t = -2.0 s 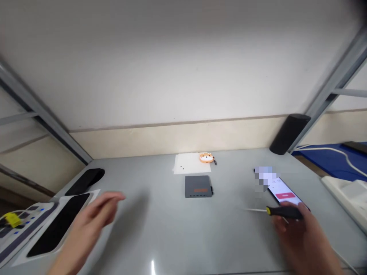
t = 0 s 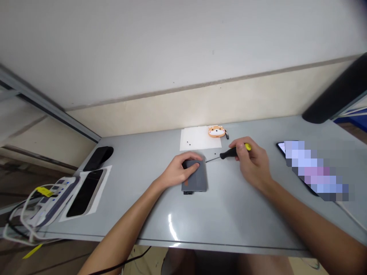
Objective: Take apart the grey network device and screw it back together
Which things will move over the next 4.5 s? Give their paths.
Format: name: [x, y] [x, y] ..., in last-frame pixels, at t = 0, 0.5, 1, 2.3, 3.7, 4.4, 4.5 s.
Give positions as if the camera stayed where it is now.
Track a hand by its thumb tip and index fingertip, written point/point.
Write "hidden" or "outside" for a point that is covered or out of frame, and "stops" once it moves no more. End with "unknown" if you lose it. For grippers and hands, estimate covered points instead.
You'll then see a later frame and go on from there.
black and yellow screwdriver: [229, 154] [238, 145] [232, 148] [226, 150] [228, 148] [235, 144] [234, 143]
grey device cover with orange lettering: [194, 176] [207, 178] stops
small black screw: [215, 154] [216, 154] [203, 159] [201, 159] [199, 157] [198, 139] [199, 140]
left hand: [200, 165]/[203, 162] [200, 162]/[204, 160] [202, 160]/[204, 162] [204, 162]/[200, 164] [198, 158]/[200, 160] [195, 140]/[197, 141] [194, 139]/[196, 139]
right hand: [238, 139]/[232, 150] [244, 130]/[241, 142] [243, 131]/[237, 144] [238, 132]/[232, 144] [246, 132]/[235, 142] [250, 124]/[240, 139] [249, 125]/[239, 139]

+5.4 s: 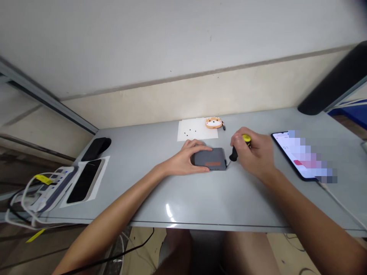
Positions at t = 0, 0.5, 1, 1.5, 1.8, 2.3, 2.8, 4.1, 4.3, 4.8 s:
black and yellow screwdriver: [236, 151] [241, 145] [217, 157] [237, 144] [237, 145] [231, 152] [234, 146] [219, 145] [210, 151] [220, 144]
grey device cover with orange lettering: [210, 159] [212, 158] [211, 160] [228, 158] stops
green circuit board with black ports: hidden hidden hidden [204, 156] [204, 156] [204, 156] [199, 139] [207, 181] stops
left hand: [208, 173]/[214, 153] [202, 172]/[208, 151] [207, 176]/[209, 150] [197, 168]/[204, 150] [197, 167]/[203, 150] [207, 163]/[211, 149] [198, 146]/[193, 127] [186, 162]/[189, 156] [187, 162]/[191, 157] [194, 161]/[194, 153]
right hand: [231, 131]/[236, 149] [245, 124]/[244, 141] [226, 142]/[221, 153] [244, 124]/[241, 139] [248, 124]/[242, 139] [231, 133]/[234, 147] [241, 126]/[236, 140] [229, 128]/[222, 140] [216, 137]/[212, 147] [233, 125]/[225, 138]

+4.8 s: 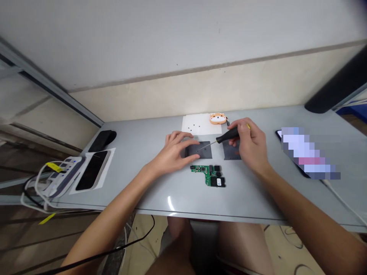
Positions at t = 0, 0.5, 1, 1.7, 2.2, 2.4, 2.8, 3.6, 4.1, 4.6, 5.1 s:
black and yellow screwdriver: [225, 137] [244, 126] [248, 125] [247, 124] [239, 128] [233, 131] [231, 131] [232, 129] [228, 131] [226, 133] [228, 130]
grey device base tray: [199, 150] [198, 150] [198, 150] [194, 149] [191, 148] stops
left hand: [197, 155]/[198, 148] [208, 132]/[208, 136] [205, 132]/[207, 133] [183, 144]/[191, 142] [183, 139]/[187, 142] [192, 146]/[196, 147] [201, 154]/[200, 154] [211, 160]/[215, 153] [213, 166]/[213, 154] [200, 147]/[201, 148] [181, 135]/[172, 145]
right hand: [238, 119]/[229, 132] [264, 110]/[250, 122] [266, 113]/[256, 121] [269, 111]/[254, 121] [263, 110]/[246, 124] [257, 111]/[241, 126] [254, 112]/[238, 127] [253, 110]/[238, 125] [245, 112]/[233, 126] [241, 116]/[231, 129] [241, 118]/[231, 123]

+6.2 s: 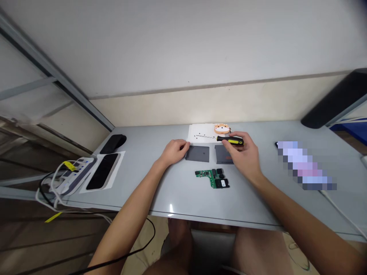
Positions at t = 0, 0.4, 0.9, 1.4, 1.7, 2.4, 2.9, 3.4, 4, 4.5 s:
black and yellow screwdriver: [224, 139] [233, 137] [239, 132] [240, 133] [239, 131] [237, 131] [233, 132] [229, 132] [219, 144] [210, 136]
grey device cover with orange lettering: [230, 155] [230, 155] [230, 154] [231, 151] [231, 152] [235, 151] [232, 152] [238, 152] stops
green circuit board with black ports: [214, 178] [214, 178] [214, 178] [214, 178] [214, 178] [214, 178] [214, 178] [214, 178] [212, 161] [203, 153]
left hand: [190, 142]/[180, 151] [189, 142]/[180, 151] [189, 143]/[180, 151] [189, 143]/[180, 151] [188, 143]/[180, 151] [188, 144]/[180, 151] [188, 144]/[180, 152] [189, 145]/[180, 152] [186, 144]/[183, 152] [186, 153]/[188, 152]
right hand: [221, 141]/[228, 137] [228, 136]/[235, 133] [221, 147]/[227, 139] [218, 149]/[226, 141] [219, 150]/[227, 144] [223, 149]/[232, 146] [221, 151]/[231, 148] [220, 157]/[227, 153] [213, 171]/[219, 166] [205, 161]/[209, 154]

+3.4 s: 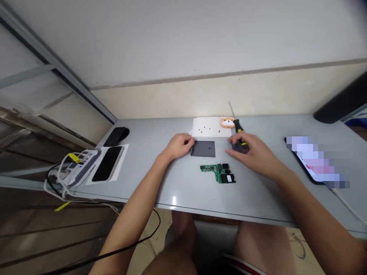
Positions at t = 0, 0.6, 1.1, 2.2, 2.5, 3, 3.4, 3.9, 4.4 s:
black and yellow screwdriver: [237, 126] [227, 139] [216, 130] [243, 125] [237, 127] [234, 128] [240, 125] [246, 125] [248, 128]
grey device base tray: [203, 149] [203, 148] [204, 151] [208, 153] stops
green circuit board with black ports: [220, 173] [218, 156] [208, 148] [212, 152] stops
left hand: [194, 139]/[184, 147] [191, 138]/[188, 146] [190, 147]/[193, 147] [215, 161]/[219, 148] [216, 160]/[220, 148] [216, 160]/[220, 148] [215, 159]/[220, 148] [216, 159]/[219, 148] [215, 157]/[216, 144]
right hand: [226, 152]/[234, 148] [219, 166]/[226, 162] [210, 156]/[215, 149] [243, 122]/[239, 124] [237, 125]/[233, 127] [234, 126]/[231, 128] [240, 122]/[237, 125] [253, 116]/[246, 123] [262, 110]/[249, 124]

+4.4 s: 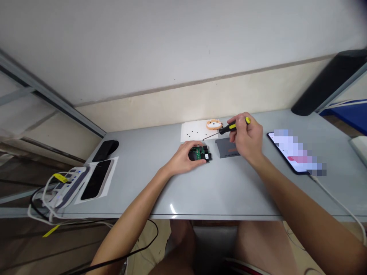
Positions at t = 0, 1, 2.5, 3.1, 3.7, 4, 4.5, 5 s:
black and yellow screwdriver: [227, 129] [222, 133] [214, 135] [213, 136] [201, 132] [207, 134] [209, 134] [206, 136]
small dark metal screw: [203, 140] [201, 145] [207, 147] [207, 147] [203, 147] hidden hidden hidden
left hand: [204, 159]/[203, 147] [199, 146]/[197, 147] [204, 161]/[206, 148] stops
right hand: [235, 111]/[229, 125] [229, 113]/[224, 129] [212, 130]/[214, 128] [210, 132]/[212, 130] [198, 126]/[199, 130] [201, 127]/[205, 130] [204, 117]/[208, 133] [202, 116]/[199, 132]

